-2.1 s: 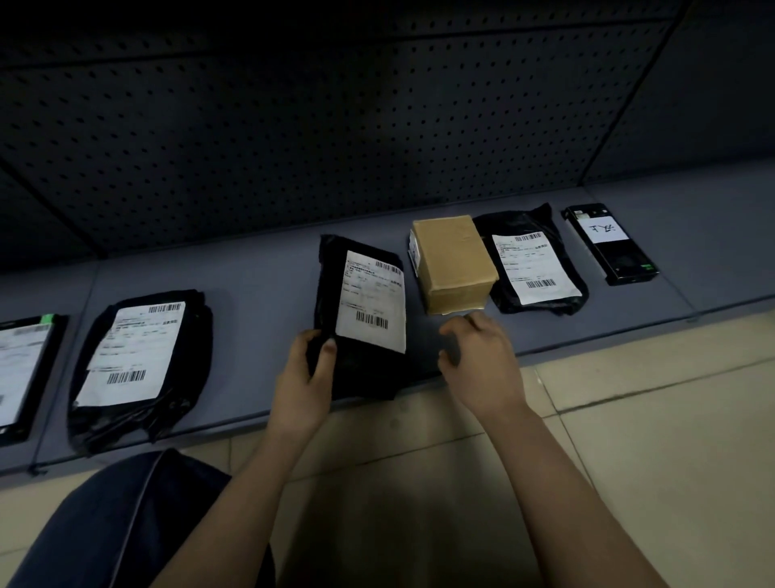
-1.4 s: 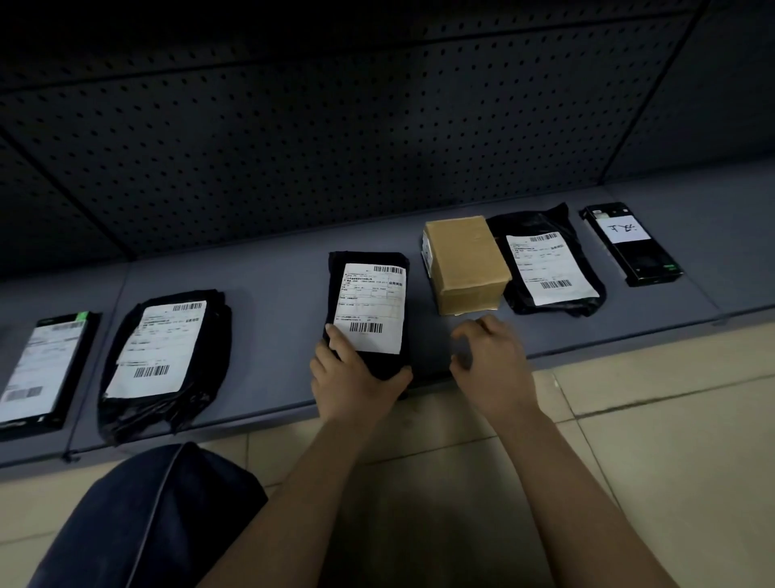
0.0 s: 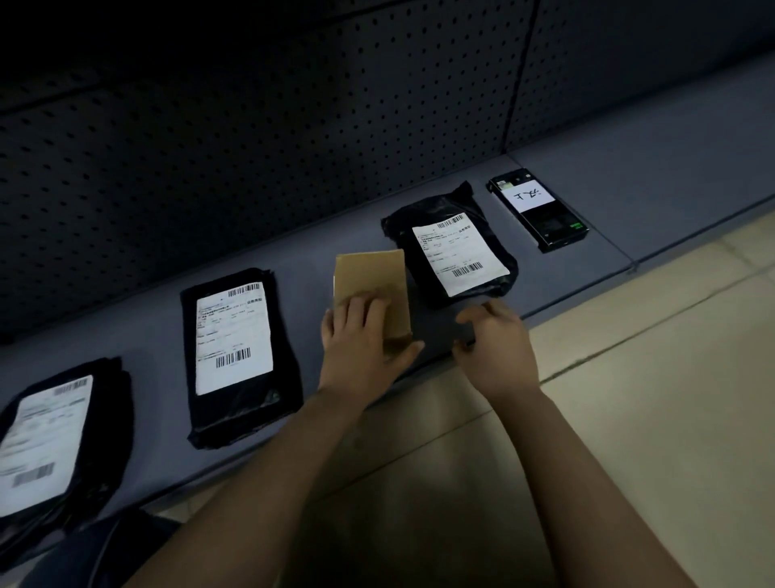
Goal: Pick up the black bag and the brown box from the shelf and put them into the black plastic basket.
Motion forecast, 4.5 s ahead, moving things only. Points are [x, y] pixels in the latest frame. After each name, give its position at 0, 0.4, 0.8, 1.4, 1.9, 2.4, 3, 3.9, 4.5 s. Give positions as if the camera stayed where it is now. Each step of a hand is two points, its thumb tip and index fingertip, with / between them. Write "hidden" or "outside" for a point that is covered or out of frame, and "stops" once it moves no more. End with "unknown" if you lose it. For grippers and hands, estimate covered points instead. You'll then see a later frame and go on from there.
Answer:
small brown cardboard box with white label: [372, 298] [377, 306] [345, 307] [367, 317] [376, 320] [372, 347] [411, 319] [448, 337] hidden
left hand: [418, 340]/[383, 308] [392, 324]/[368, 295] [381, 333]/[330, 311] [324, 329]/[321, 311] [388, 361]/[324, 308] [341, 384]/[351, 301] [353, 358]/[354, 310] [365, 378]/[347, 357] [735, 491]/[572, 387]
right hand: [466, 348]/[462, 323] [474, 359]/[467, 330] [457, 369]/[455, 338] [461, 366]/[455, 336] [455, 366]/[449, 342] [394, 359]/[409, 276] [421, 336]/[454, 296] [455, 359]/[474, 348] unknown

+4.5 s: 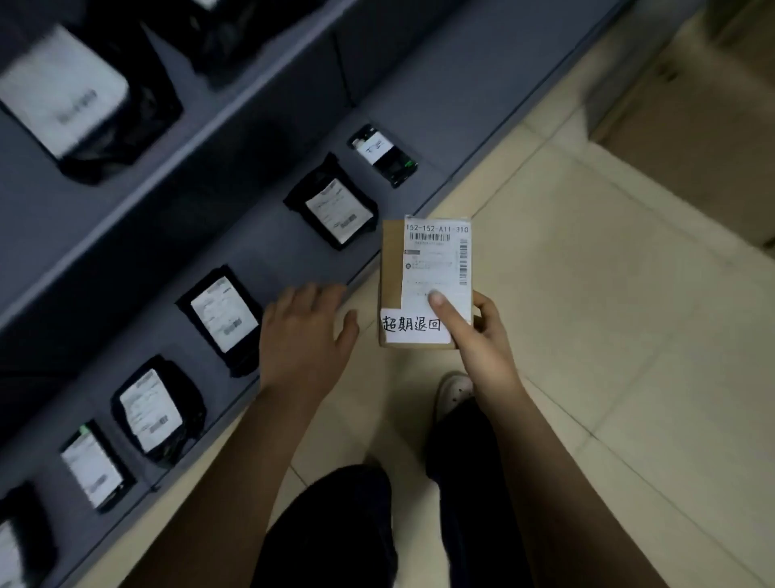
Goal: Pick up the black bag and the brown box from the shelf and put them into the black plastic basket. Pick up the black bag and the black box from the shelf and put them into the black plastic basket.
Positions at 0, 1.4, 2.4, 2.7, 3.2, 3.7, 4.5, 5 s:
small brown cardboard box with white label: [426, 281] hidden hidden hidden hidden outside outside outside

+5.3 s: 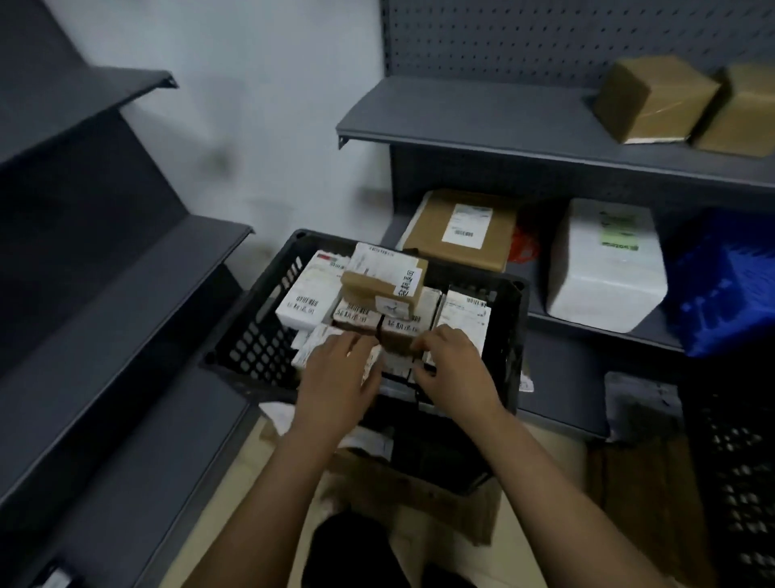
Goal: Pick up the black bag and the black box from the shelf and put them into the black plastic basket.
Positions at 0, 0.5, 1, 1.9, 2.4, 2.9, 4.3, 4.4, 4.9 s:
slim black box with green corner: [56, 578] [56, 578] [56, 578] [56, 578] [56, 578] [56, 578] [56, 578] [56, 578] outside
left hand: [376, 363]/[373, 350] [199, 575]/[192, 559] outside outside outside outside outside outside outside
right hand: [416, 362]/[414, 348] [241, 536]/[235, 524] outside outside outside outside outside outside outside

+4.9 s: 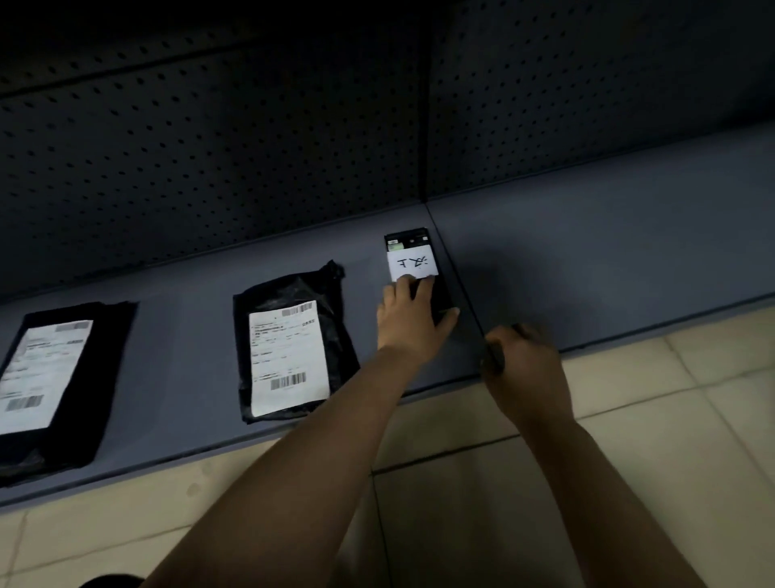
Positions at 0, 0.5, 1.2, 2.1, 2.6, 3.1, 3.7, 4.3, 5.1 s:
slim black box with green corner: [417, 275] [413, 284] [410, 310] [493, 355] [417, 471] hidden hidden hidden hidden
left hand: [452, 306]/[426, 272] [418, 329]/[426, 295] [397, 351]/[387, 320] [367, 379]/[369, 345] [295, 500]/[299, 456] unknown
right hand: [499, 356]/[496, 358] [517, 380]/[514, 364] [519, 371]/[514, 350] [515, 366]/[524, 372] [458, 500]/[445, 492] unknown

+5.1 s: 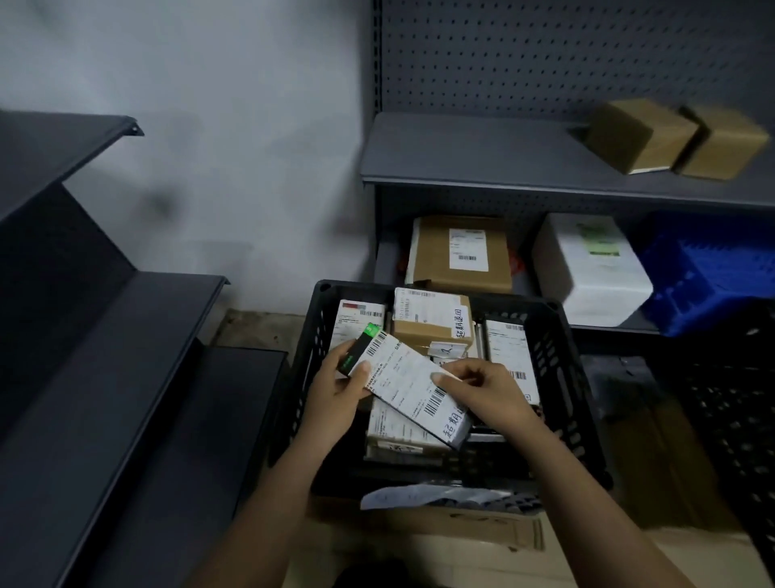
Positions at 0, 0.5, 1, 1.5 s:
slim black box with green corner: [406, 386] [358, 341] [355, 331] [352, 332]
left hand: [367, 367]/[362, 343] [329, 328]/[306, 316] [349, 331]/[339, 304] [351, 349]/[351, 320]
right hand: [436, 376]/[439, 376] [396, 355]/[413, 358] [364, 352]/[378, 358] [354, 357]/[374, 357]

